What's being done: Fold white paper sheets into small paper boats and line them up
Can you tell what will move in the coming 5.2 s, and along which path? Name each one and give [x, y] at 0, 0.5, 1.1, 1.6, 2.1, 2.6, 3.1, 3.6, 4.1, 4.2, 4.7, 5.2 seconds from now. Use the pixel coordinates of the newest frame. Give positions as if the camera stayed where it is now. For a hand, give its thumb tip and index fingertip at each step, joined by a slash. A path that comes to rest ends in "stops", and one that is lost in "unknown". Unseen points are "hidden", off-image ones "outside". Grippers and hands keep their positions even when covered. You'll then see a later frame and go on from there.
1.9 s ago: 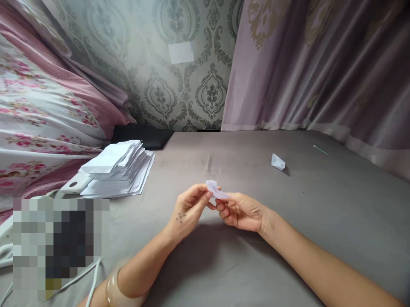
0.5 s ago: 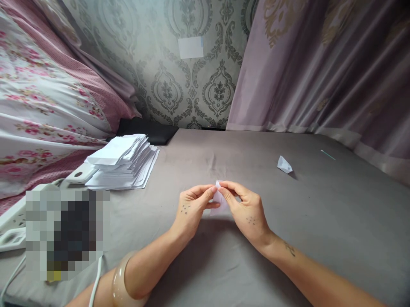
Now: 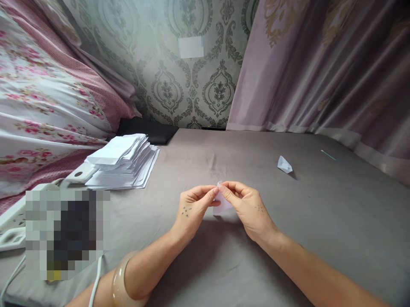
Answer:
small folded white paper: [220, 201] [220, 203] [214, 210] [215, 210] [222, 199] [226, 199] [223, 196] [214, 185] [213, 179] [212, 180] [210, 182] [211, 183]
left hand: [220, 190]/[221, 190] [217, 189]/[220, 189] [213, 186]/[217, 192] [216, 187]/[215, 193] [219, 190]/[222, 195] [225, 198]/[226, 199] [224, 199]/[223, 195] [222, 187]/[223, 186] [211, 182]/[214, 173] [211, 184]/[215, 173] [212, 184]/[217, 176] [210, 175]/[213, 176]
right hand: [221, 186]/[218, 188] [220, 190]/[220, 186] [222, 199]/[210, 192] [217, 191]/[215, 197] [226, 184]/[224, 188] [231, 181]/[228, 187] [224, 183]/[222, 186] [214, 173]/[213, 172] [217, 180]/[213, 172] [218, 180]/[212, 171] [219, 185]/[208, 173] [219, 176]/[212, 179]

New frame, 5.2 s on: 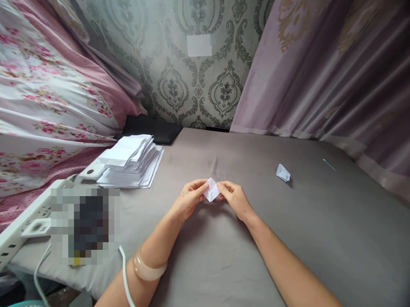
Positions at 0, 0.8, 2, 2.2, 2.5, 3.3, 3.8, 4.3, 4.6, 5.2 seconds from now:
small folded white paper: [211, 190] [211, 191] [211, 192] [211, 191] [211, 191] [212, 191] [210, 188] [207, 200] [210, 182] [213, 189]
left hand: [211, 184]/[214, 183] [204, 188]/[206, 187] [207, 195]/[210, 196] [206, 193]/[208, 195] [204, 189]/[206, 192] [204, 189]/[204, 189] [207, 181]/[207, 183] [209, 189]/[207, 194] [211, 188]/[208, 188] [208, 191]/[207, 194]
right hand: [219, 184]/[213, 185] [219, 189]/[215, 187] [218, 198]/[210, 194] [220, 198]/[213, 194] [220, 190]/[217, 193] [219, 188]/[218, 185] [216, 186]/[213, 188] [209, 194]/[207, 193] [214, 183]/[213, 181] [220, 189]/[216, 192]

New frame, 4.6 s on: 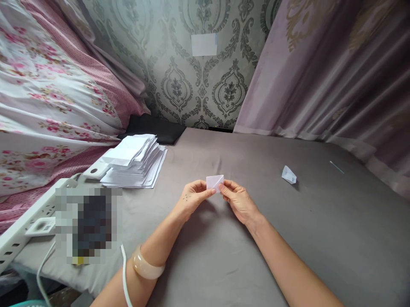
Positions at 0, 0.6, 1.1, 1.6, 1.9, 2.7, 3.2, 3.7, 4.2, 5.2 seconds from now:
small folded white paper: [215, 183] [217, 190] [216, 193] [216, 192] [216, 192] [219, 187] [216, 191] [215, 185] [214, 193] [217, 193]
left hand: [216, 190]/[213, 189] [212, 193]/[211, 196] [210, 193]/[208, 196] [209, 192]/[207, 196] [211, 194]/[209, 194] [219, 192]/[215, 186] [214, 189]/[211, 195] [213, 187]/[211, 191] [212, 184]/[217, 189] [218, 195]/[214, 192]
right hand: [219, 185]/[217, 182] [225, 191]/[220, 194] [223, 191]/[221, 196] [222, 191]/[225, 198] [222, 192]/[225, 195] [225, 184]/[221, 190] [229, 181]/[222, 184] [217, 188]/[218, 187] [218, 192]/[215, 191] [219, 193]/[221, 194]

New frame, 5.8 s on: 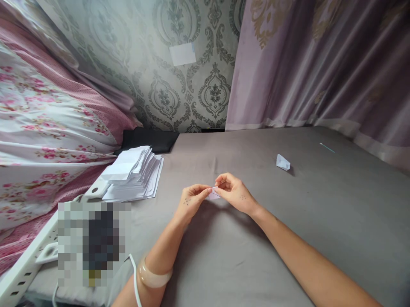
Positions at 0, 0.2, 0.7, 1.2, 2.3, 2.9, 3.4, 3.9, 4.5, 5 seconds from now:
small folded white paper: [214, 194] [213, 194] [213, 190] [222, 199] [223, 198] [223, 198] [224, 200] [223, 202] [221, 190] [220, 185]
left hand: [214, 189]/[213, 190] [214, 189]/[212, 192] [214, 189]/[210, 198] [221, 202]/[223, 199] [220, 200]/[221, 203] [219, 198]/[217, 202] [218, 198]/[220, 198] [225, 197]/[219, 202] [227, 195]/[222, 197] [219, 189]/[220, 188]
right hand: [215, 189]/[216, 184] [215, 188]/[214, 193] [215, 187]/[213, 191] [222, 192]/[220, 192] [228, 198]/[225, 202] [226, 194]/[230, 201] [226, 196]/[222, 193] [224, 196]/[225, 200] [227, 186]/[228, 189] [223, 190]/[224, 190]

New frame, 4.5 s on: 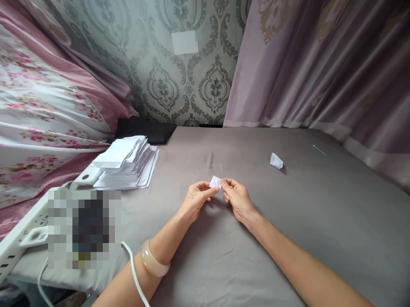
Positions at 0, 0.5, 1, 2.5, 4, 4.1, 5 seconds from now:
left hand: [220, 188]/[216, 190] [213, 182]/[214, 181] [212, 183]/[210, 185] [212, 188]/[211, 191] [216, 192]/[206, 199] [215, 191]/[205, 200] [215, 191]/[215, 187]
right hand: [221, 179]/[222, 183] [217, 183]/[217, 184] [215, 188]/[215, 185] [220, 187]/[223, 192] unknown

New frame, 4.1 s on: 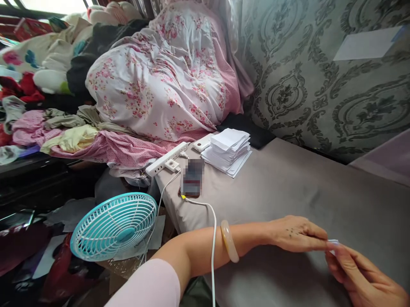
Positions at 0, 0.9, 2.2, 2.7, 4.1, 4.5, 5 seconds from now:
small folded white paper: [332, 245] [321, 241] [329, 246] [328, 249] [324, 245] [321, 242] [319, 244]
left hand: [344, 253]/[310, 245] [325, 246]/[325, 241] [322, 239]/[324, 246] [317, 237]/[326, 245] [316, 247]/[307, 245] [307, 234]/[314, 239] [321, 233]/[322, 226]
right hand: [336, 251]/[326, 245] [331, 250]/[319, 243] [340, 251]/[332, 248] [348, 263]/[330, 243] [341, 263]/[330, 261] [335, 259]/[324, 257] [336, 249]/[331, 245]

